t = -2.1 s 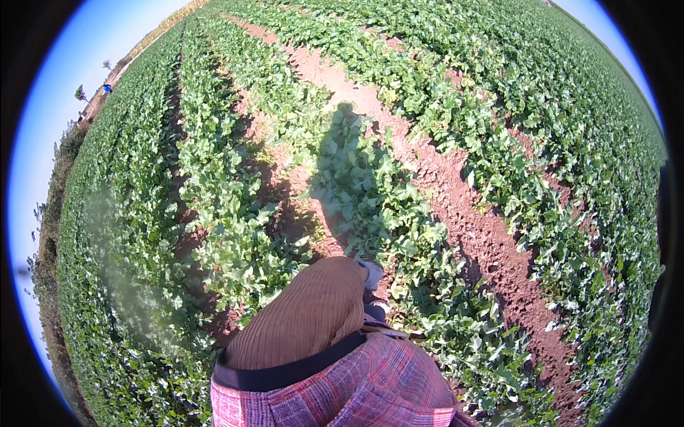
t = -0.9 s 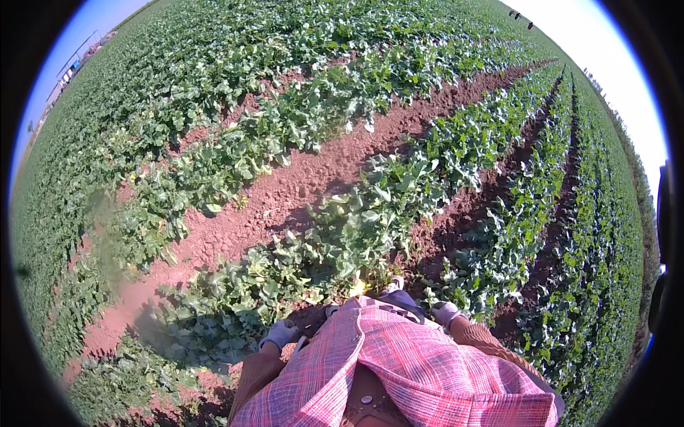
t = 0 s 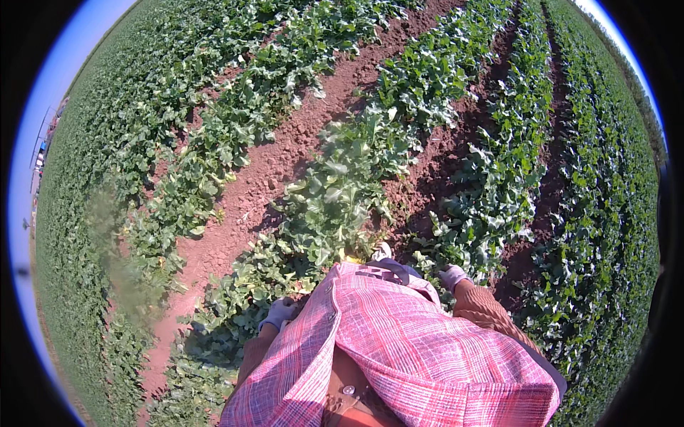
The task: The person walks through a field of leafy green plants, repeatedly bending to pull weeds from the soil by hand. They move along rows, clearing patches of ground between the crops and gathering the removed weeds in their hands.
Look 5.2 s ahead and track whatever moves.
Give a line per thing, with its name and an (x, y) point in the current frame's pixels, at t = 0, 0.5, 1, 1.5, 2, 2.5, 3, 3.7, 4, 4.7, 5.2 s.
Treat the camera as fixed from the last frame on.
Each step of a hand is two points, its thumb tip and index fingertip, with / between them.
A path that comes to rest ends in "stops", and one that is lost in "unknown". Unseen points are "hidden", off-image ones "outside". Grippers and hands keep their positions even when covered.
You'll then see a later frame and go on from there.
left hand: (298, 305)/(293, 305) (318, 278)/(313, 275) (306, 259)/(303, 253) (322, 226)/(317, 226) (368, 188)/(363, 190) (423, 158)/(416, 159) (450, 163)/(441, 178) (423, 124)/(414, 129) (408, 107)/(397, 106) (400, 108)/(397, 110) (396, 111)/(393, 110)
right hand: (436, 273)/(438, 274) (450, 283)/(451, 283) (453, 275)/(454, 276) (450, 289)/(451, 292) (492, 222)/(491, 223) (558, 262)/(559, 270) (513, 148)/(515, 155) (458, 103)/(456, 104) (409, 90)/(403, 91) (421, 115)/(420, 114) (424, 114)/(422, 113)

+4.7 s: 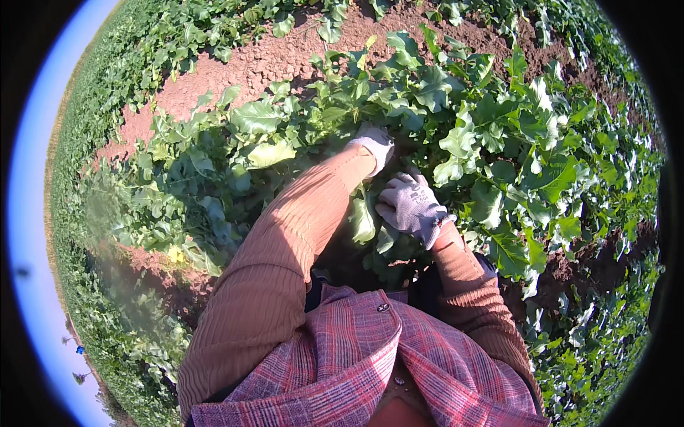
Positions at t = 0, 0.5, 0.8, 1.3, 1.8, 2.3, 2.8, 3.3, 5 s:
leafy green weed with thin stems: (351, 105) (339, 109) (194, 170) hidden hidden hidden hidden hidden hidden
left hand: (381, 152)/(379, 148) (342, 152)/(345, 145) (193, 202)/(187, 197) (373, 153)/(369, 151) (377, 133)/(369, 132) (344, 149)/(338, 145) (238, 247)/(237, 232) (247, 171)/(248, 160) (200, 189)/(206, 188)
right hand: (382, 209)/(387, 203) (388, 214)/(391, 206) (381, 209)/(386, 203) (381, 209)/(385, 201) (381, 216)/(384, 206) (384, 211)/(384, 207) (386, 204)/(390, 196) (374, 205)/(374, 188) (380, 213)/(380, 198)

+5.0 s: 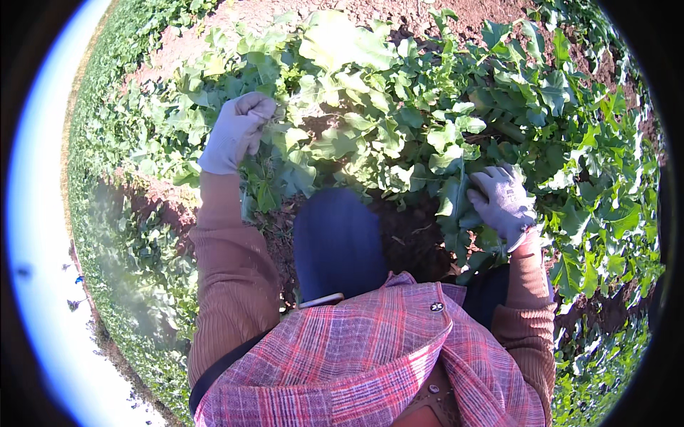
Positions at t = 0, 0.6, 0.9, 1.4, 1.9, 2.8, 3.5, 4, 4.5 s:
left hand: (264, 116)/(271, 116) (270, 130)/(274, 121) (342, 120)/(339, 119) (338, 81)/(337, 75) (382, 94)/(375, 83) (248, 177)/(249, 160) (260, 131)/(253, 122) (292, 151)/(295, 141) (237, 115)/(234, 104)

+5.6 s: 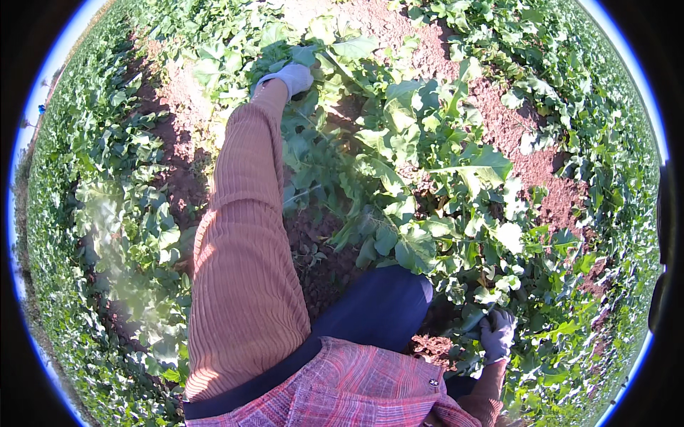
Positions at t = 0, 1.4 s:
left hand: (310, 81)/(312, 77) (341, 114)/(334, 109)

